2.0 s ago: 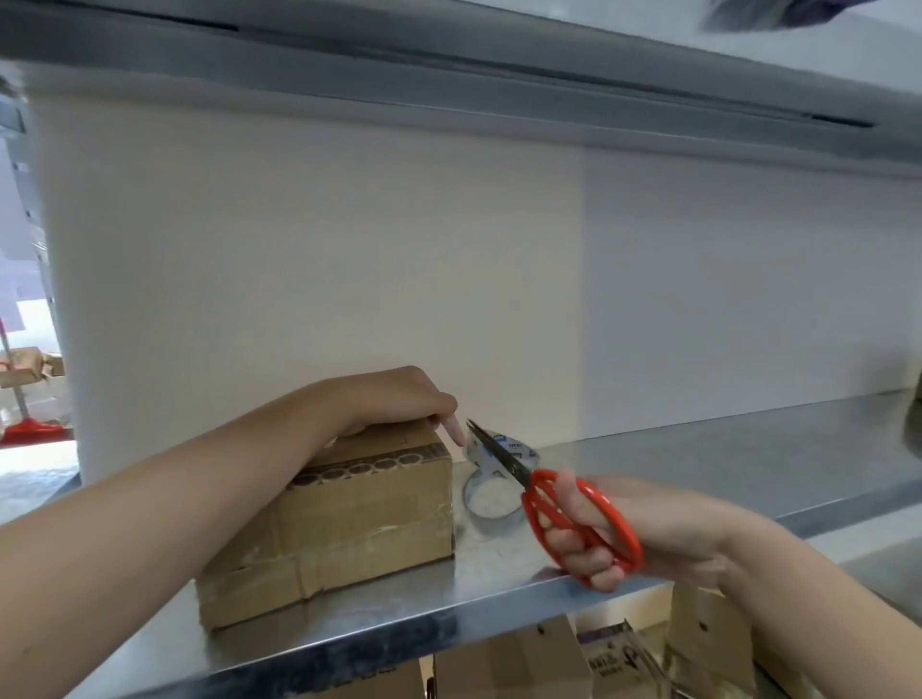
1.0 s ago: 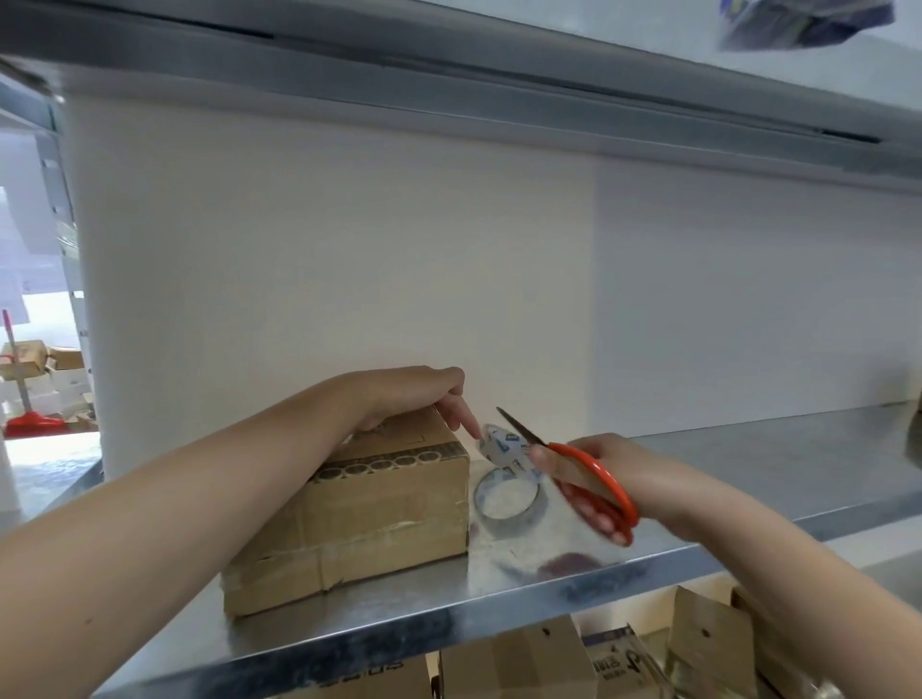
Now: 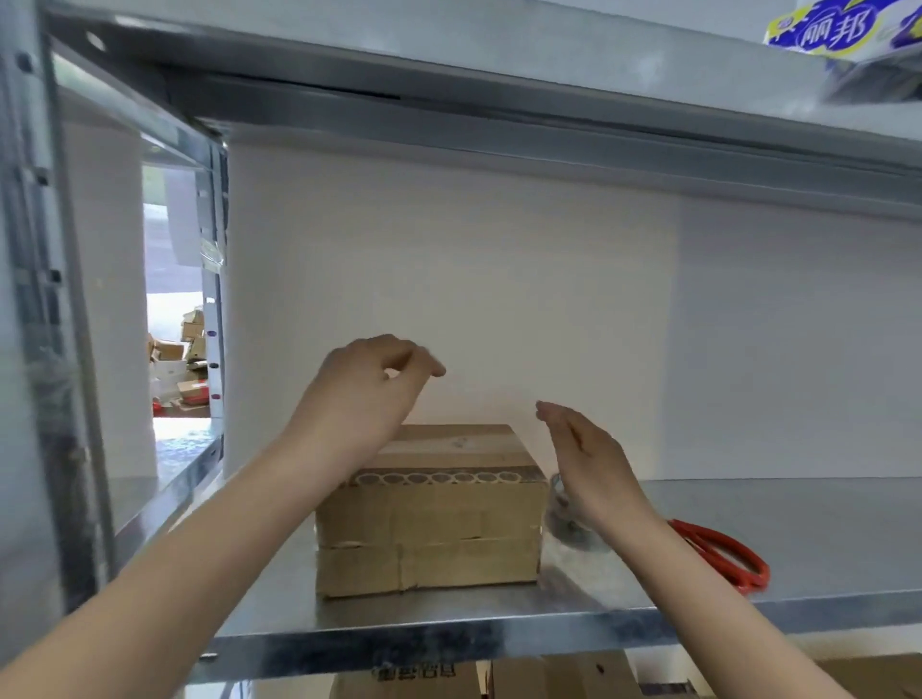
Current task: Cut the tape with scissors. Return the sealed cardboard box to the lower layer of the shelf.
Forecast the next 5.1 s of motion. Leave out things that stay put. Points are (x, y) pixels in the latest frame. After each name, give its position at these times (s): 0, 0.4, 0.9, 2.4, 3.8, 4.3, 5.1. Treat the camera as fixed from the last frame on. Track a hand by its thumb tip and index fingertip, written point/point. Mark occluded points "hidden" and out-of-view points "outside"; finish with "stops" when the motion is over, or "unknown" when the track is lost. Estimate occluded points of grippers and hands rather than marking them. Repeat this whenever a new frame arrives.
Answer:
cardboard box with circle-printed tape: (432, 507) (415, 508) (407, 640) (708, 678) hidden hidden hidden
left hand: (424, 345)/(451, 368) (329, 442)/(345, 414) (246, 559)/(312, 571) (699, 693)/(653, 651) outside outside outside
right hand: (545, 413)/(526, 410) (499, 448)/(470, 441) (528, 530)/(502, 495) (750, 646)/(737, 618) outside outside outside

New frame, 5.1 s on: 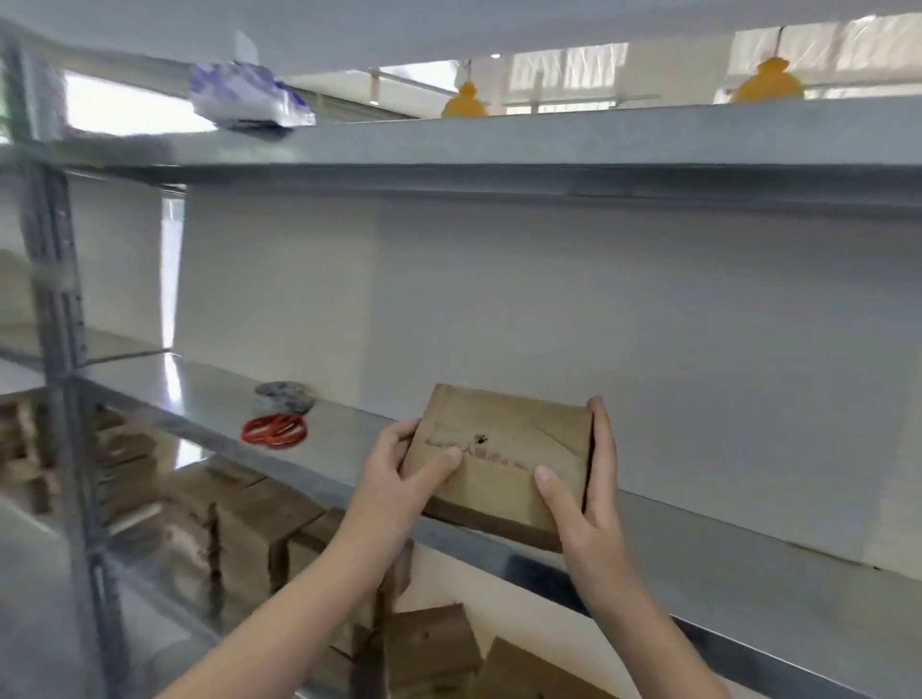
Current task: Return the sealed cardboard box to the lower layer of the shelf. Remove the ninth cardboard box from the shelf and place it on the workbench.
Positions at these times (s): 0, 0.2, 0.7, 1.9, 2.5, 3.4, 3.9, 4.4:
roll of clear tape: (285, 395) (285, 395) (285, 395) (276, 399) (248, 373) (204, 306) (281, 360) (266, 382)
cardboard box with red print: (501, 461) (294, 433) (86, 387) (185, 356) stops
left hand: (457, 447)/(437, 418) (267, 413)/(237, 397) (22, 362)/(48, 362) (171, 342)/(196, 351) (226, 337)/(243, 338) (158, 271)/(161, 278) (164, 330)/(164, 335) (183, 373)/(185, 360)
right hand: (539, 464)/(598, 394) (316, 429)/(382, 358) (98, 372)/(169, 335) (243, 387)/(253, 381) (238, 333)/(235, 315) (168, 278)/(191, 305) (254, 326)/(266, 338) (237, 357)/(249, 357)

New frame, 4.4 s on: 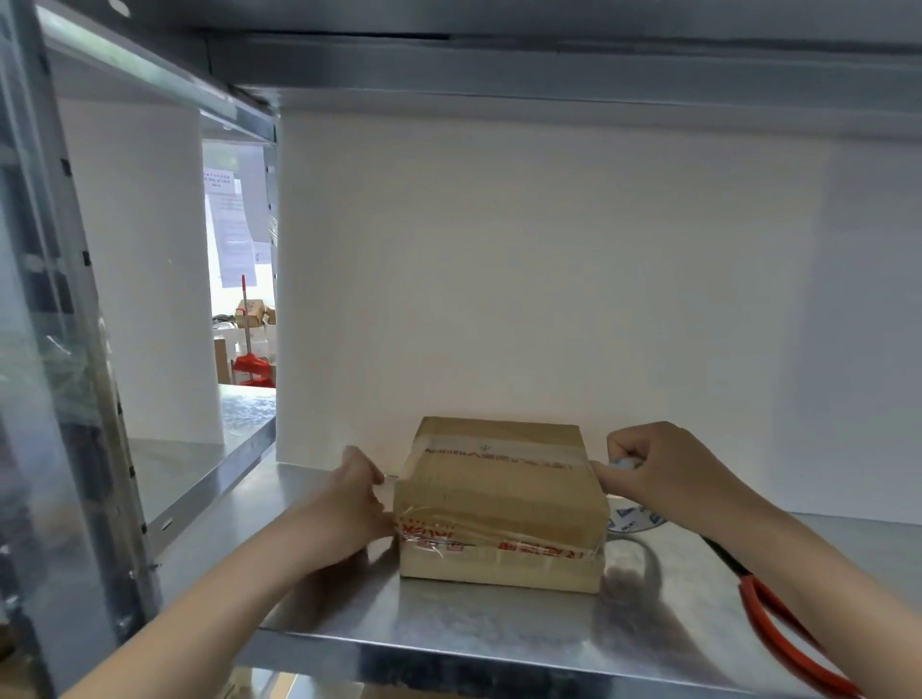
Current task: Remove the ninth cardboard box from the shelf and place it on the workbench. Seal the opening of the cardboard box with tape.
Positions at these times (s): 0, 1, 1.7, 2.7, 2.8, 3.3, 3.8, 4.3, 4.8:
roll of clear tape: (634, 504) (646, 366) (623, 469) (522, 415) (553, 414) (671, 502) (680, 375) (647, 319) (476, 389)
cardboard box with red print: (501, 504) (543, 496) (504, 500) (531, 522) (529, 525) (539, 521) (567, 503) (521, 478) (451, 494)
left hand: (404, 510)/(385, 479) (571, 514)/(531, 365) (504, 537)/(467, 393) (489, 523)/(469, 421) (484, 528)/(467, 419) (499, 530)/(492, 427) (660, 482)/(631, 360) (512, 438)/(485, 362) (381, 529)/(380, 452)
right hand: (574, 469)/(646, 473) (698, 283)/(679, 368) (586, 408)/(639, 435) (544, 345)/(571, 410) (559, 323)/(597, 398) (620, 471)/(701, 482) (737, 303)/(732, 375) (645, 238)/(656, 297) (499, 339)/(501, 394)

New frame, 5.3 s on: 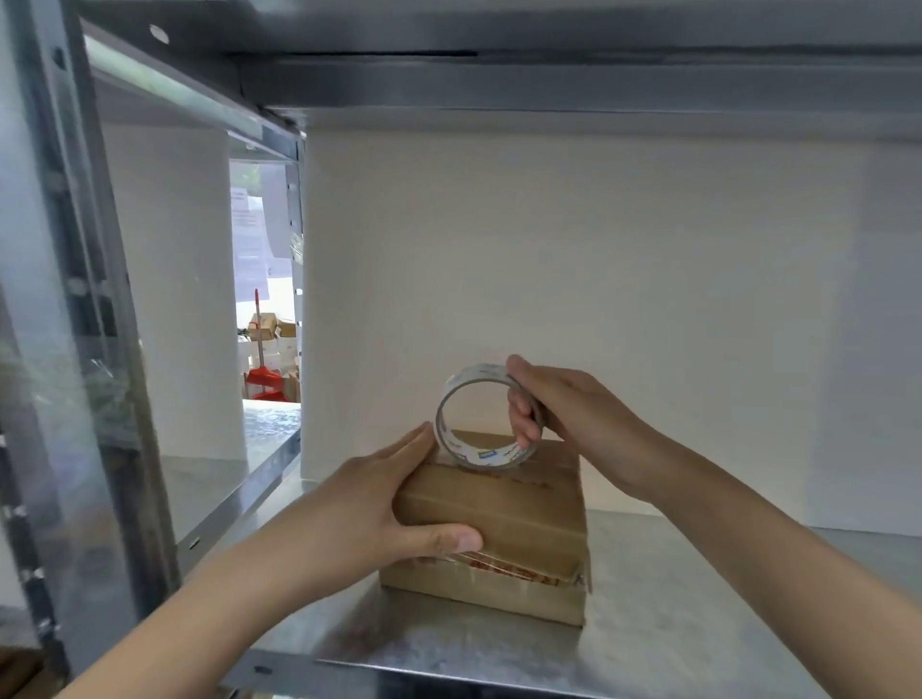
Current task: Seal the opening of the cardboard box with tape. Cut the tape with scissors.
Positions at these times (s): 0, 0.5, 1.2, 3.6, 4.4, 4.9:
red-handled scissors: (862, 640) (862, 640) (862, 640) (794, 601) (806, 613) (806, 613)
roll of clear tape: (487, 418) (643, 515) (697, 532) (670, 538) stops
left hand: (487, 540)/(469, 420) (481, 538)/(456, 420) (593, 461)/(625, 468) (587, 457)/(605, 476) (515, 449)/(541, 428) (403, 450)/(438, 437)
right hand: (512, 356)/(530, 414) (589, 468)/(660, 482) (712, 493)/(749, 543) (600, 439)/(656, 487) (524, 435)/(504, 423) (520, 469)/(538, 425)

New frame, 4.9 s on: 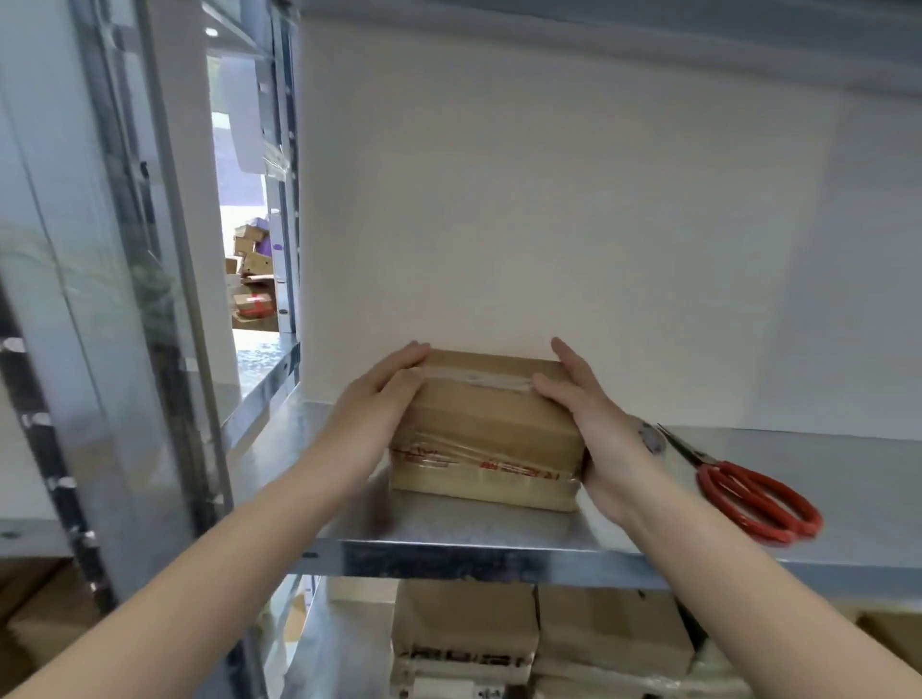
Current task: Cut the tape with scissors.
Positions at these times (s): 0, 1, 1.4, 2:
cardboard box with red print: (487, 429) (584, 501) (915, 696) outside
left hand: (422, 364)/(456, 352) (695, 532)/(515, 395) outside outside
right hand: (529, 380)/(540, 343) (676, 422)/(632, 409) outside outside

